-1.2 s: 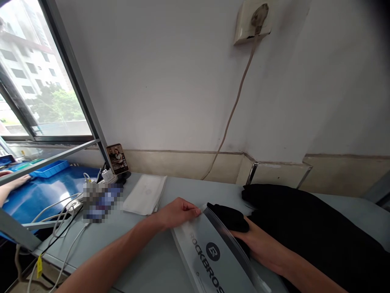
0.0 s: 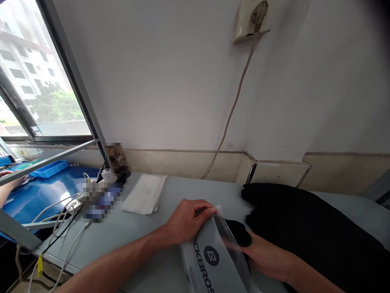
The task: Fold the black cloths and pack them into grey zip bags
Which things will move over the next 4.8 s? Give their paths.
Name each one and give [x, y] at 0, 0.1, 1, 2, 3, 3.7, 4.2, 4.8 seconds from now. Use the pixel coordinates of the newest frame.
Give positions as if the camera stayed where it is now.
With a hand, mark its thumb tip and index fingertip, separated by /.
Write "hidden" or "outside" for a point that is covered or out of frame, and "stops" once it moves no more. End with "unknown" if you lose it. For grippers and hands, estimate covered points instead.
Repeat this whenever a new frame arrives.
grey ROCKBROS zip bag: [213, 259] [214, 251] [219, 233] [217, 236] [203, 220] [200, 214] [204, 201] [211, 233]
black cloth: [232, 243] [232, 233] [229, 236] [222, 235] [206, 220] [202, 214] [206, 201] [211, 232]
left hand: [215, 206]/[217, 215] [211, 200]/[211, 202] [205, 198]/[201, 214] [212, 211]/[213, 210] [200, 195]/[199, 199] [197, 192]/[194, 195] [185, 182]/[190, 185] [198, 211]/[184, 204]
right hand: [219, 242]/[210, 233] [218, 226]/[210, 222] [222, 228]/[213, 222] [219, 207]/[212, 211] [218, 214]/[206, 204] [220, 208]/[211, 199] [228, 199]/[225, 193] [224, 209]/[221, 210]

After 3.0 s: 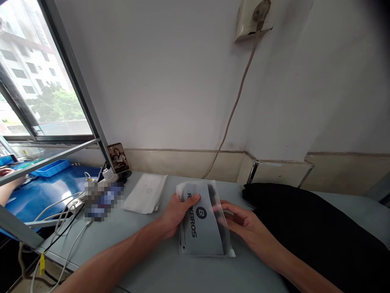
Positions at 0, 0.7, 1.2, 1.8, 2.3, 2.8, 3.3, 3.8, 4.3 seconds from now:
grey ROCKBROS zip bag: [204, 220] [201, 213] [205, 201] [212, 233] [214, 249] [220, 249] [213, 244] [228, 249] [235, 270]
black cloth: [207, 220] [203, 213] [207, 200] [212, 231] hidden hidden hidden hidden hidden
left hand: [201, 195]/[200, 199] [198, 192]/[195, 195] [186, 182]/[190, 184] [199, 211]/[185, 204] [199, 211]/[179, 218] [201, 217]/[184, 222] [201, 208]/[181, 210] [209, 228]/[211, 216] [220, 229]/[211, 233]
right hand: [219, 214]/[207, 204] [221, 207]/[212, 198] [229, 199]/[226, 192] [225, 208]/[222, 210] [222, 212]/[227, 223] [223, 211]/[229, 222] [222, 208]/[223, 209] [224, 204]/[227, 213] [214, 232]/[223, 242]

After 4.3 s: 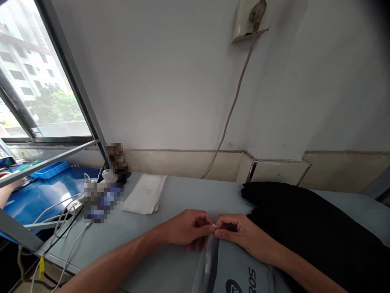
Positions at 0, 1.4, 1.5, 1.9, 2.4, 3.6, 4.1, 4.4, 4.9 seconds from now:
grey ROCKBROS zip bag: [235, 269] [223, 226] [225, 219] [224, 206] [199, 219] [190, 201] [182, 204] stops
left hand: [219, 228]/[211, 232] [197, 203]/[192, 206] [193, 197]/[188, 201] [198, 200]/[198, 197] [185, 182]/[179, 182] [191, 201]/[201, 194] [188, 199]/[193, 191] [187, 199]/[190, 185] [188, 201]/[190, 188]
right hand: [213, 231]/[222, 241] [237, 193]/[236, 199] [242, 190]/[240, 196] [250, 188]/[246, 193] [218, 231]/[211, 231] [221, 207]/[215, 201] [219, 209]/[214, 206] stops

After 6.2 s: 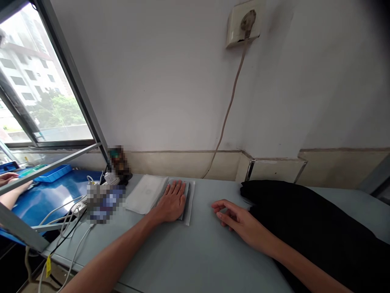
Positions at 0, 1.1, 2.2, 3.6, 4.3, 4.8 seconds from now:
left hand: [185, 195]/[184, 184] [185, 197]/[185, 184] [187, 192]/[189, 190] [189, 194]/[191, 196] [187, 194]/[187, 199] [187, 194]/[187, 199]

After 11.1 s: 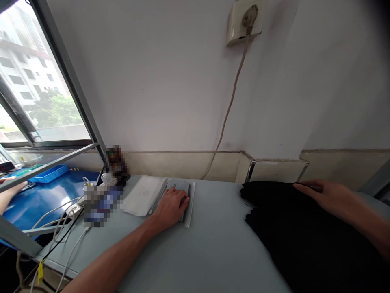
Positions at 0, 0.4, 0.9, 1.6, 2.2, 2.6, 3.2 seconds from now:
black cloth: [306, 227] [309, 231] [304, 240] [240, 234] [217, 230] [225, 233] [238, 242]
left hand: [187, 198]/[187, 202] [189, 197]/[189, 200] [208, 219]/[206, 189] [203, 168]/[198, 176] [207, 207]/[209, 204] [226, 268]/[223, 223] [228, 239]/[227, 215]

